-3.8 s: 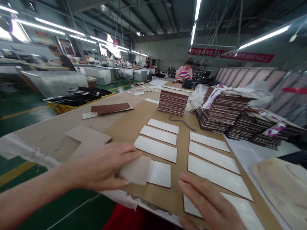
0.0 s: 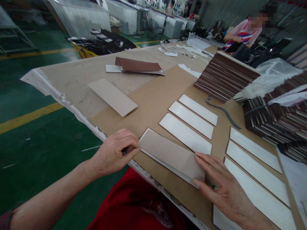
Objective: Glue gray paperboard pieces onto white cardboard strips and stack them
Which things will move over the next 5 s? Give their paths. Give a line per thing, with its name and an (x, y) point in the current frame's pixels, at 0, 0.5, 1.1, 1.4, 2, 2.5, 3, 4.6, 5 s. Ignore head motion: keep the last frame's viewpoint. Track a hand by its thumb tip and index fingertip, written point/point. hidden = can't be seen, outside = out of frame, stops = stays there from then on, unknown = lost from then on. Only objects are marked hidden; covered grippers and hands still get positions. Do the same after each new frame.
gray paperboard piece: (171, 155) (171, 156) (170, 155) (168, 154) (166, 153) (165, 152) (165, 152) (165, 175) (203, 130)
white cardboard strip: (167, 163) (168, 161) (168, 159) (166, 156) (164, 154) (162, 153) (162, 153) (161, 172) (197, 131)
left hand: (138, 147)/(138, 149) (138, 148)/(145, 146) (138, 148)/(146, 145) (138, 149)/(147, 146) (137, 149)/(146, 147) (136, 149)/(145, 147) (137, 155)/(143, 151) unknown
right hand: (198, 177)/(194, 158) (195, 177)/(193, 158) (194, 177)/(191, 158) (193, 179)/(191, 159) (191, 183)/(189, 161) (190, 184)/(189, 162) (183, 186)/(187, 162) (191, 211)/(191, 198) (241, 157)/(231, 150)

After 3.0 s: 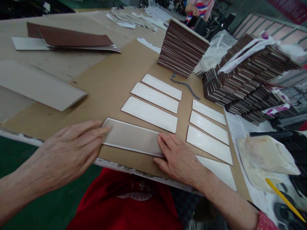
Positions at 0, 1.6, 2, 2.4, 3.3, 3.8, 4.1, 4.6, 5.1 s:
gray paperboard piece: (132, 137) (135, 159) (164, 104) (180, 65) (174, 73) stops
white cardboard strip: (132, 138) (135, 161) (165, 105) (180, 66) (174, 74) stops
right hand: (154, 160)/(156, 139) (163, 176)/(162, 166) (195, 121)/(188, 117) (196, 77)/(193, 78) (188, 84)/(185, 84) (178, 81)/(177, 82) (176, 80)/(175, 79) (176, 83)/(175, 84) (177, 84)/(176, 86)

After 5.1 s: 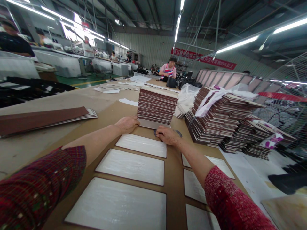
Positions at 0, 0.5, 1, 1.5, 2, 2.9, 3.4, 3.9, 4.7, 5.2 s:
white cardboard strip: (120, 206) (120, 206) (120, 206) (120, 206) outside outside outside outside outside outside
left hand: (137, 125)/(139, 126) (137, 125)/(138, 127) (132, 125)/(136, 125) (81, 187)/(98, 173) outside/(67, 215) outside outside unknown
right hand: (158, 135)/(157, 137) (171, 137)/(167, 135) (180, 135)/(175, 134) (174, 176)/(167, 165) outside/(153, 220) outside outside outside outside outside

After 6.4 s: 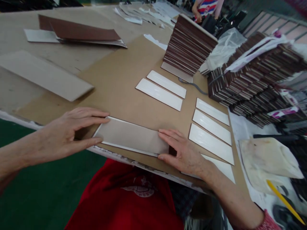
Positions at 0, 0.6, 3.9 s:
gray paperboard piece: (132, 137) (135, 138) (187, 64)
white cardboard strip: (131, 139) (131, 138) (183, 69)
left hand: (103, 137)/(110, 121) (104, 137)/(109, 122) (162, 65)/(166, 68)
right hand: (159, 156)/(156, 134) (159, 158)/(157, 136) (198, 82)/(193, 80)

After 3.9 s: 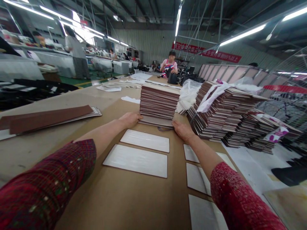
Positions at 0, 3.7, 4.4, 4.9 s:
white cardboard strip: (136, 160) (136, 160) (123, 203) outside
left hand: (138, 120)/(143, 120) outside unknown
right hand: (177, 126)/(172, 124) outside outside outside

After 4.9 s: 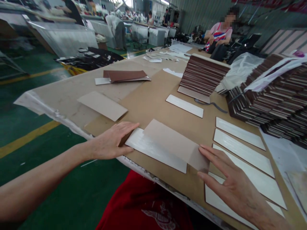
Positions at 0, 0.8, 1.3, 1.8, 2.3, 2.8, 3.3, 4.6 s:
gray paperboard piece: (175, 143) (159, 149) (158, 148) (155, 147) (154, 147) (153, 146) (155, 147) (179, 125)
white cardboard strip: (156, 151) (155, 154) (155, 155) (154, 149) (153, 149) (152, 148) (154, 149) (177, 127)
left hand: (132, 147)/(139, 125) (132, 145)/(139, 125) (132, 143)/(139, 126) (132, 143)/(140, 131) (132, 143)/(139, 132) (131, 143)/(139, 134) (137, 163)/(144, 141) (139, 113)/(157, 114)
right hand: (202, 168)/(199, 147) (185, 165)/(179, 147) (183, 166)/(177, 147) (182, 168)/(177, 150) (179, 171)/(177, 151) (178, 171)/(175, 154) (167, 180)/(171, 154) (212, 145)/(204, 135)

